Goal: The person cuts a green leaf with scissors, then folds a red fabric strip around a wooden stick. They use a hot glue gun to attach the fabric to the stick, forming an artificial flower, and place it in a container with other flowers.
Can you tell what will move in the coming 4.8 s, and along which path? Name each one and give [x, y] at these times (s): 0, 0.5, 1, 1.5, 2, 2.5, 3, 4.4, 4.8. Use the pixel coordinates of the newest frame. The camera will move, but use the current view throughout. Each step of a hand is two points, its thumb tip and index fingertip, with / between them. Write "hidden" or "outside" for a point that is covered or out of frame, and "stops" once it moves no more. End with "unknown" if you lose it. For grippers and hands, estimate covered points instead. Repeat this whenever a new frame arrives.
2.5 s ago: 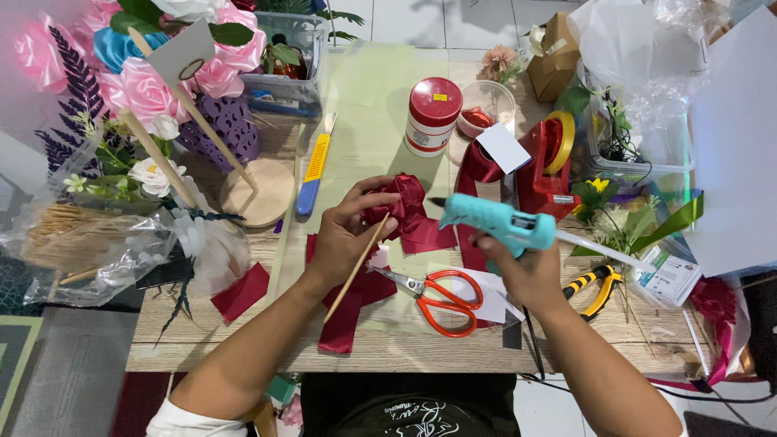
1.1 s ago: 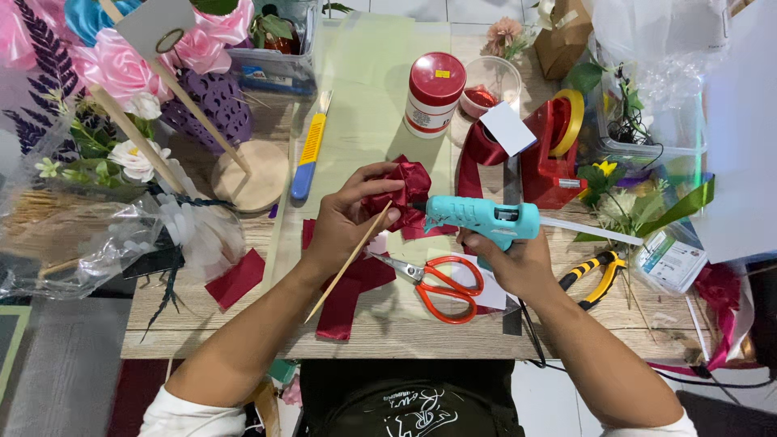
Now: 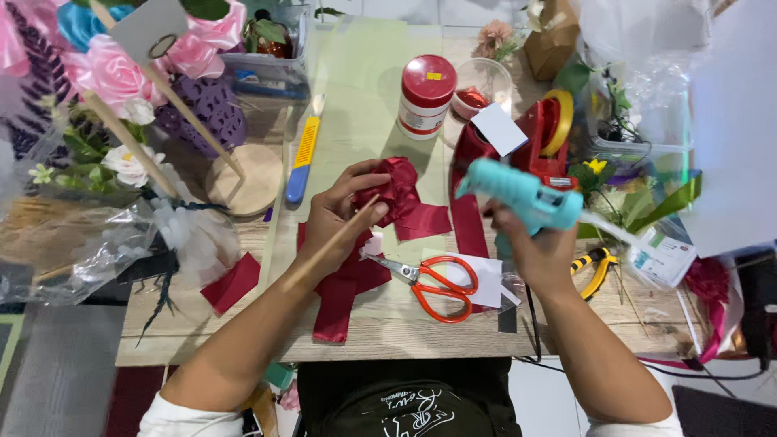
teal hot glue gun: [522, 197] [479, 181] stops
left hand: [391, 207]/[389, 176] [385, 193]/[383, 165] [386, 193]/[381, 165] [398, 203]/[389, 170] [402, 206]/[394, 176] [396, 200]/[394, 178] [399, 203]/[400, 184] [400, 207]/[378, 156] [402, 209]/[382, 154]
right hand: [494, 207]/[492, 204] [440, 194]/[462, 180] [432, 264]/[440, 262] [398, 206]/[402, 193] [403, 202]/[404, 197] [409, 198]/[407, 196] [409, 197]/[415, 205] [412, 202]/[412, 190] [413, 209]/[414, 198]

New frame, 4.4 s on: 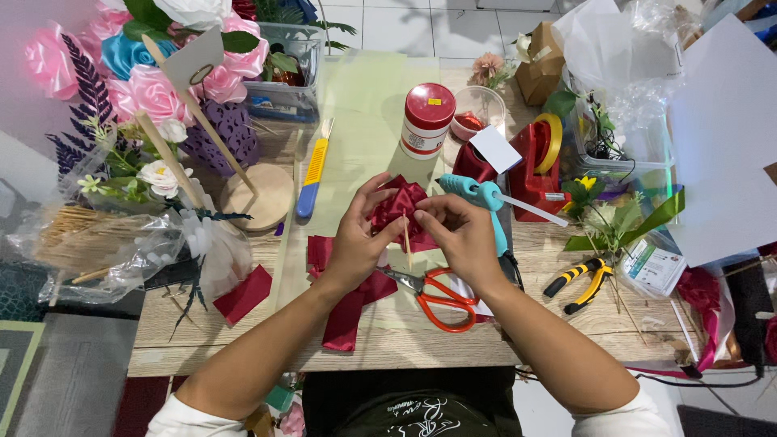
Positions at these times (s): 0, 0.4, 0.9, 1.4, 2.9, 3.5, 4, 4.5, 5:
red satin rose on a wooden stick: [401, 206] [401, 206] [400, 207] [402, 209] [399, 212] [399, 213] [402, 216] [396, 192] [348, 164]
left hand: [405, 219]/[384, 173] [407, 221]/[387, 171] [402, 222]/[387, 175] [407, 225]/[392, 177] [380, 200]/[371, 183] [415, 227]/[417, 204] [417, 242]/[413, 191] [396, 209]/[412, 222] [353, 182]/[368, 189]
right hand: [416, 214]/[416, 204] [417, 221]/[418, 211] [412, 224]/[412, 207] [412, 224]/[415, 217] [426, 212]/[426, 229] [419, 216]/[424, 235] [421, 213]/[425, 230] [404, 239]/[398, 230] [464, 284]/[492, 283]

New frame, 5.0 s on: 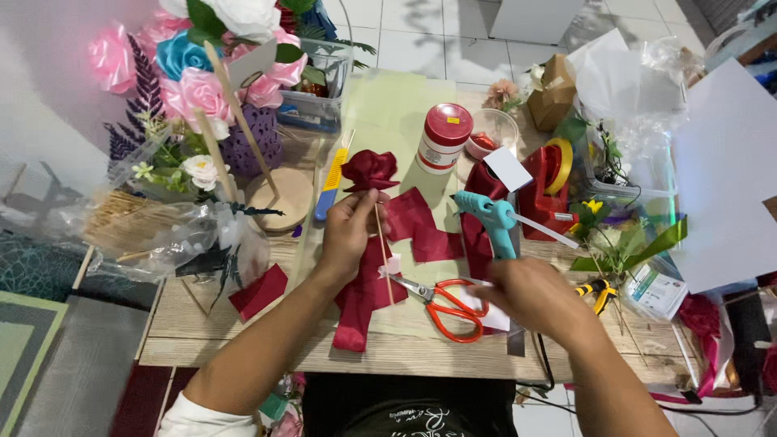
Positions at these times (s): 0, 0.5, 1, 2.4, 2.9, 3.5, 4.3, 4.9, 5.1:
teal hot glue gun: [492, 215] [527, 185] [502, 233] [491, 242] [500, 235] [499, 235] [508, 243] [500, 245] [495, 247]
red satin rose on a wooden stick: [370, 174] [402, 189] [414, 196] [420, 199] [421, 200] [415, 199] [415, 195] [422, 203] [422, 202]
left hand: [374, 191]/[387, 198] [396, 206]/[406, 219] [402, 211]/[409, 232] [404, 214]/[408, 240] [406, 216]/[408, 241] [403, 215]/[410, 234] [400, 218]/[411, 226] [407, 223]/[415, 227] [406, 221]/[414, 228]
right hand: [475, 295]/[502, 296] [502, 205]/[511, 202] [477, 248]/[477, 238] [471, 260]/[473, 253] [458, 246]/[459, 239] [477, 250]/[479, 235] [478, 258]/[481, 254] [472, 262]/[477, 260] [473, 263]/[478, 250]

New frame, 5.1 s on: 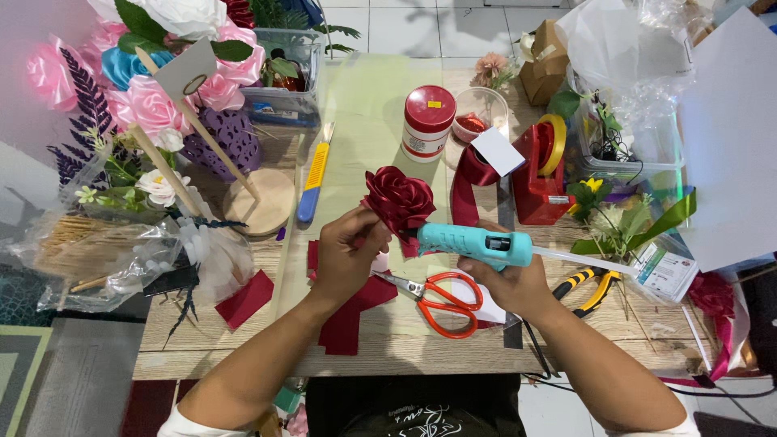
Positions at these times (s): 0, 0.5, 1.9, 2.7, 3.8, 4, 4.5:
teal hot glue gun: [477, 244] [478, 246] [469, 196] [472, 188] stops
red satin rose on a wooden stick: [398, 200] [392, 197] [367, 183] [408, 213] [420, 231] [420, 230] [435, 215]
left hand: [383, 222]/[393, 228] [379, 219]/[388, 231] [363, 205]/[378, 206] [402, 234]/[410, 242] [406, 246]/[400, 262] [408, 252]/[404, 256] [412, 254]/[380, 232]
right hand: [456, 261]/[462, 247] [453, 262]/[461, 241] [448, 221]/[480, 187] [420, 270]/[435, 213] [413, 249]/[427, 226] [413, 249]/[424, 233] [446, 233]/[453, 221]

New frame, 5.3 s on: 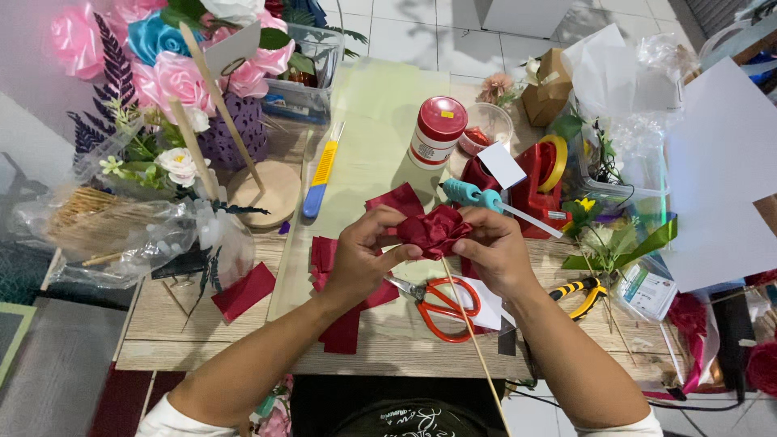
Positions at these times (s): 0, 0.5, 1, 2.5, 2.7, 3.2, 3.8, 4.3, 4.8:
left hand: [418, 249]/[409, 227] [418, 242]/[413, 238] [419, 236]/[417, 226] [425, 248]/[425, 239] [423, 248]/[422, 235] [432, 254]/[419, 241] [425, 252]/[417, 237] [426, 260]/[417, 250] [421, 253]/[414, 242]
right hand: [447, 247]/[455, 236] [446, 246]/[453, 230] [443, 231]/[447, 225] [448, 245]/[455, 240] [450, 240]/[454, 236] [430, 248]/[436, 240] [442, 252]/[454, 251] [445, 254]/[450, 252] [444, 246]/[446, 243]

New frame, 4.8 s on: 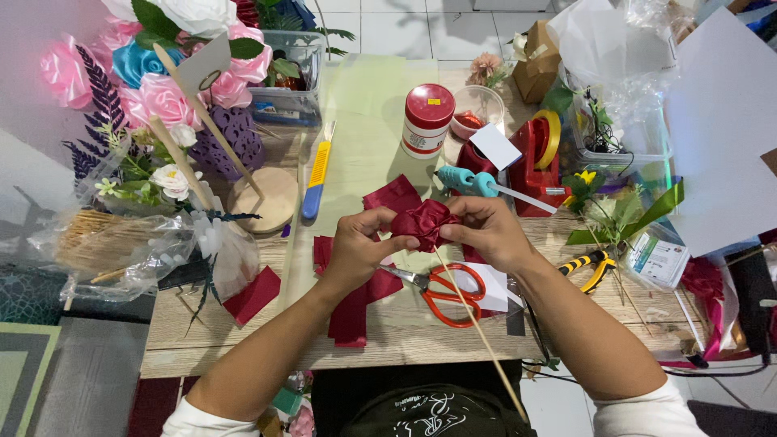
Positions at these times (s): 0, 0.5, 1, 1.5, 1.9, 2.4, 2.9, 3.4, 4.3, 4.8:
red satin rose on a wooden stick: [422, 225] [423, 230] [413, 219] [412, 215] [412, 216] [414, 222] [411, 213] [414, 209] [410, 199] [379, 184]
left hand: [415, 241]/[408, 231] [420, 240]/[414, 230] [415, 229]/[410, 224] [407, 217]/[405, 216] [408, 217]/[408, 213] [413, 224]/[409, 221] [405, 215]/[406, 213] [400, 212]/[401, 203] [410, 227]/[418, 223] [391, 199]/[401, 203]
right hand: [438, 232]/[441, 228] [435, 214]/[435, 222] [432, 218]/[430, 207] [449, 213]/[450, 222] [458, 204]/[450, 209] [427, 225]/[431, 217] [459, 201]/[460, 227] [433, 226]/[437, 207] [433, 216]/[438, 195] [405, 261]/[394, 264]

